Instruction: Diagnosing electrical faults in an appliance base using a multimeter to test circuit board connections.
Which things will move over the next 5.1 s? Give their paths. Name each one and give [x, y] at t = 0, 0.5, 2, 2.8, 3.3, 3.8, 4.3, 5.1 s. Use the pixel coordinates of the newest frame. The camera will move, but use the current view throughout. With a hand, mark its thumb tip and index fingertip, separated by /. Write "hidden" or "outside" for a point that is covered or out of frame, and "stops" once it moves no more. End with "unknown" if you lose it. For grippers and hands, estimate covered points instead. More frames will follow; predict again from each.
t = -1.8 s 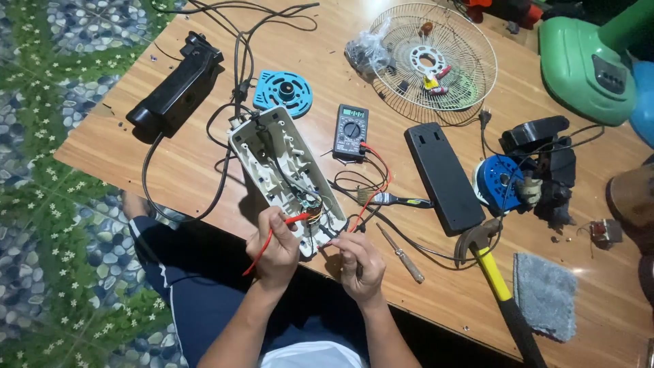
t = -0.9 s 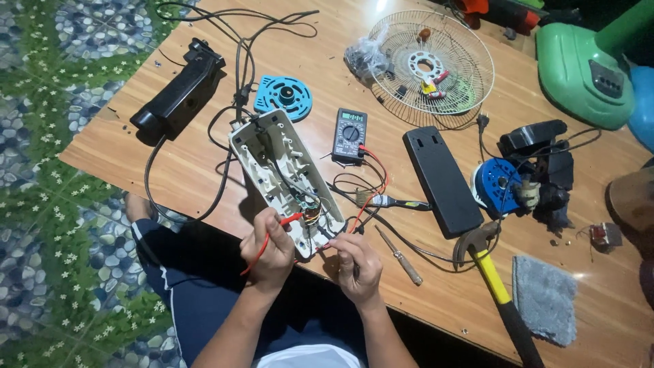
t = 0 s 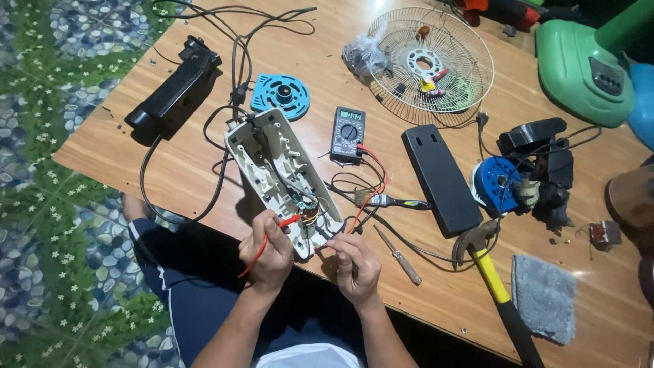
left hand: [269, 216]/[275, 214] [273, 215]/[279, 213] [269, 216]/[275, 217] [268, 217]/[274, 216] [268, 218]/[282, 227] [258, 222]/[275, 228] [258, 223]/[275, 230] [258, 228]/[274, 235]
right hand: [337, 252]/[329, 243] [336, 251]/[328, 244] [337, 253]/[328, 244] [339, 256]/[331, 245] [344, 258]/[329, 243] [353, 258]/[337, 242] [344, 254]/[329, 240] [344, 254]/[327, 240]

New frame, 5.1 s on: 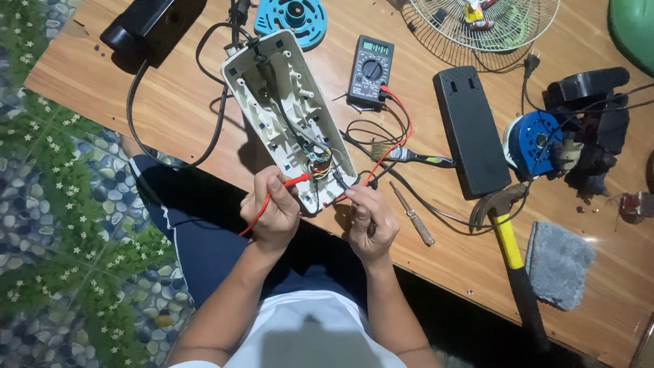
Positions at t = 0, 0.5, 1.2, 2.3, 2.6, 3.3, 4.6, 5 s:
white plastic appliance base: [289, 121] [289, 121] [289, 121] [289, 121] [289, 121] [289, 121] [289, 121] [303, 138]
left hand: [267, 174]/[286, 182] [269, 174]/[288, 181] [270, 172]/[287, 182] [266, 175]/[287, 183] [267, 171]/[288, 180] [271, 165]/[289, 177] [285, 170]/[292, 168] [292, 174]/[297, 175]

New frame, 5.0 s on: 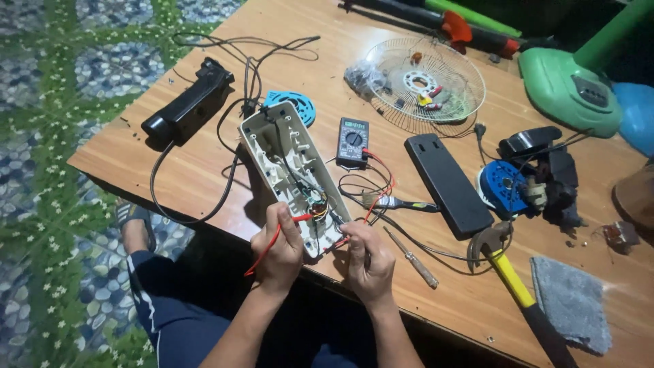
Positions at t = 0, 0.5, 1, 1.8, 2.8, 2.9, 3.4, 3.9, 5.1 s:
black multimeter probe: [340, 226] [339, 223] [341, 218] [341, 215] stops
white plastic appliance base: [294, 177] [294, 176] [295, 170] [295, 169] [296, 166] [295, 165] stops
left hand: [286, 209]/[291, 212] [283, 205]/[294, 212] [286, 199]/[291, 204] [287, 200]/[292, 204] [285, 200]/[290, 199] [286, 200]/[291, 200] [286, 199]/[291, 200] [284, 200]/[289, 199] [280, 197]/[294, 208]
right hand: [351, 237]/[343, 229] [356, 233]/[339, 223] [354, 232]/[344, 224] [354, 231]/[345, 221] [353, 230]/[345, 222] [354, 230]/[345, 220] [353, 229]/[345, 219] [353, 229]/[345, 219] [359, 225]/[341, 216]

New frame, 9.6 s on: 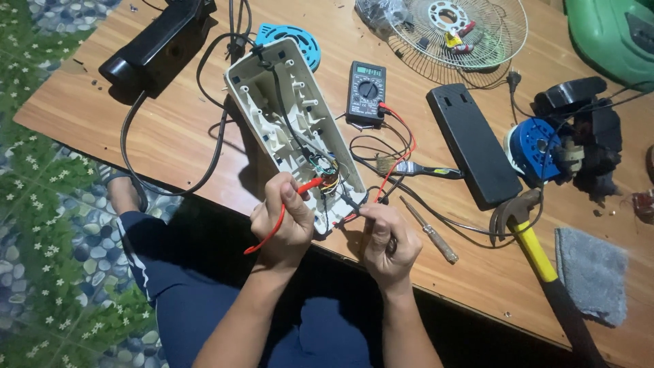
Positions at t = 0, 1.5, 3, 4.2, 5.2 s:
left hand: [285, 185]/[300, 183] [291, 177]/[303, 176] [291, 173]/[304, 173] [297, 181]/[307, 177] [293, 174]/[304, 170]

